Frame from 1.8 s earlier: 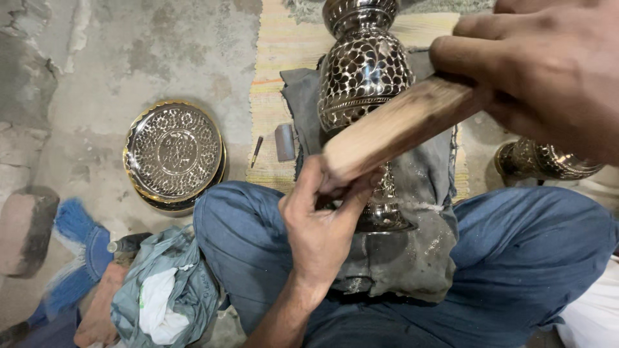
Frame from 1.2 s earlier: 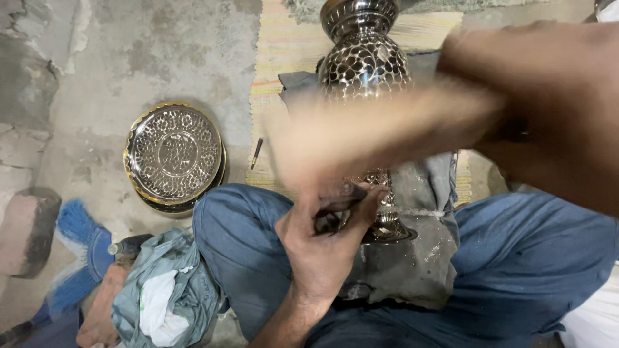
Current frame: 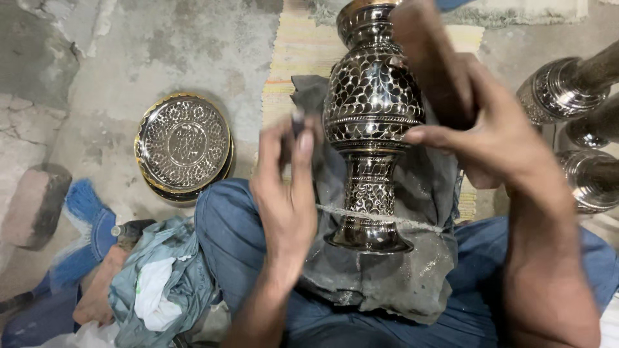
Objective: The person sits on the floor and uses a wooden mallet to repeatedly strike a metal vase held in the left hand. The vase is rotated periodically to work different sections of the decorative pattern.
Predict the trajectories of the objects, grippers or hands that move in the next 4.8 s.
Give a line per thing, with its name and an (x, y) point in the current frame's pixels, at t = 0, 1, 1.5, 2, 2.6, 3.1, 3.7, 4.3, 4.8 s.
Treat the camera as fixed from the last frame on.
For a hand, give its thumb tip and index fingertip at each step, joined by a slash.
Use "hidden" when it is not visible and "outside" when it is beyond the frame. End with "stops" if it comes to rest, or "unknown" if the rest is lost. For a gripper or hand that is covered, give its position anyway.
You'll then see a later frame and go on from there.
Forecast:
wooden block mallet: (445, 85) (441, 86) (445, 86) (498, 97) (507, 112) (515, 129) (518, 137) (557, 145) (592, 115)
small metal chisel: (297, 126) (337, 174) (419, 144) (441, 137) (462, 134) (469, 137) stops
left hand: (304, 139)/(305, 125) (345, 189)/(339, 166) (417, 172)/(421, 134) (428, 164)/(442, 126) (456, 159)/(467, 125) (459, 162)/(468, 126) (460, 163)/(476, 126) (460, 163)/(475, 125) (460, 162)/(478, 121)
right hand: (412, 143)/(436, 78) (400, 146)/(427, 65) (412, 142)/(431, 66) (464, 142)/(506, 92) (493, 139)/(518, 100) (515, 157)/(535, 112) (509, 143)/(522, 145) (509, 148)/(529, 145) (507, 145)/(530, 140)

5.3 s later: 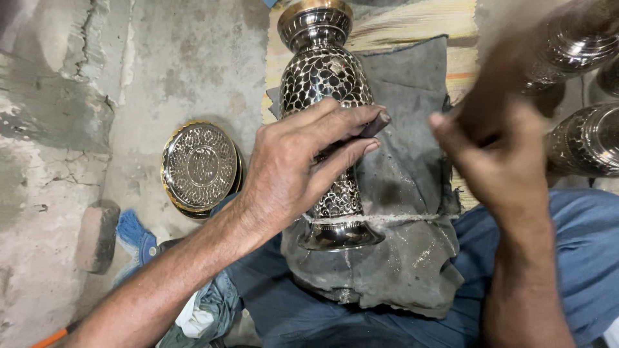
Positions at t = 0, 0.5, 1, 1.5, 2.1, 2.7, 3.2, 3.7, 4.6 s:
wooden block mallet: (503, 87) (427, 120) (501, 92) (458, 110) (435, 117) (446, 94) (510, 79) (493, 89) (492, 94)
small metal chisel: (372, 127) (362, 132) (371, 125) (374, 125) (370, 130) (348, 132) (347, 132) (348, 131) (342, 133)
left hand: (370, 152)/(376, 111) (367, 152)/(371, 113) (368, 150)/(375, 111) (373, 152)/(373, 114) (374, 150)/(372, 115) (344, 159)/(345, 121) (345, 159)/(346, 123) (347, 159)/(348, 121) (341, 158)/(345, 121)
right hand: (441, 128)/(456, 123) (435, 127)/(453, 125) (466, 105)/(496, 91) (440, 119)/(458, 111) (443, 140)/(455, 115) (444, 100)/(467, 91) (424, 116)/(452, 115) (424, 132)/(448, 123) (425, 140)/(449, 129)

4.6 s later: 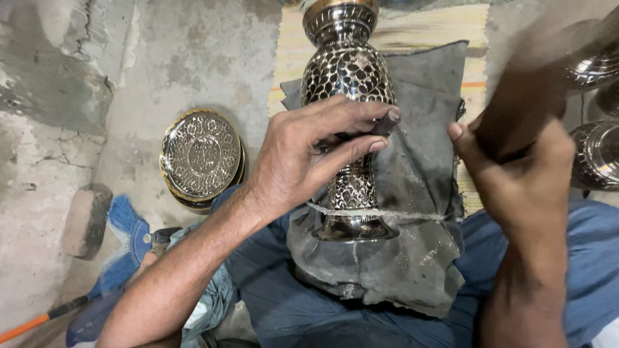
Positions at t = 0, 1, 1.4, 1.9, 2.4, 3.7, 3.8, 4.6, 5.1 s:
wooden block mallet: (527, 97) (446, 124) (454, 125) (479, 128) (485, 64) (431, 85) (484, 35) (408, 98) (411, 99)
small metal chisel: (384, 123) (381, 124) (381, 123) (387, 122) (357, 126) (350, 121) (350, 121) hidden hidden
left hand: (380, 148)/(388, 111) (375, 147)/(380, 110) (379, 149)/(385, 109) (384, 147)/(388, 108) (355, 151)/(357, 119) (348, 149)/(347, 112) stops
right hand: (454, 138)/(480, 129) (460, 142)/(484, 119) (456, 128)/(480, 116) (468, 146)/(490, 131) (452, 104)/(487, 53) (427, 104)/(442, 89) (424, 99)/(441, 88) (426, 97)/(435, 84) (421, 109)/(438, 85)

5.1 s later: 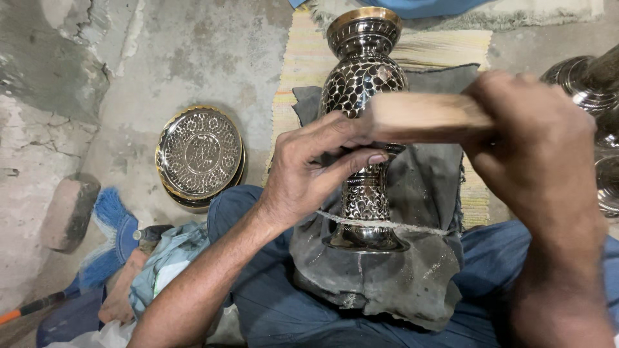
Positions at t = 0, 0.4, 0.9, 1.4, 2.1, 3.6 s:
wooden block mallet: (440, 117) (437, 121) (440, 117) (503, 78) (445, 114) (479, 97)
small metal chisel: hidden hidden hidden (389, 136) (379, 145) (408, 127)
left hand: (377, 162)/(380, 125) (376, 162)/(380, 125) (376, 161)/(378, 120) (382, 159)/(386, 124) (382, 164)/(385, 134) (405, 153)/(409, 116)
right hand: (448, 127)/(469, 107) (459, 123)/(473, 110) (460, 124)/(477, 108) (462, 95)/(481, 90) (456, 114)/(472, 92) (477, 121)/(498, 82)

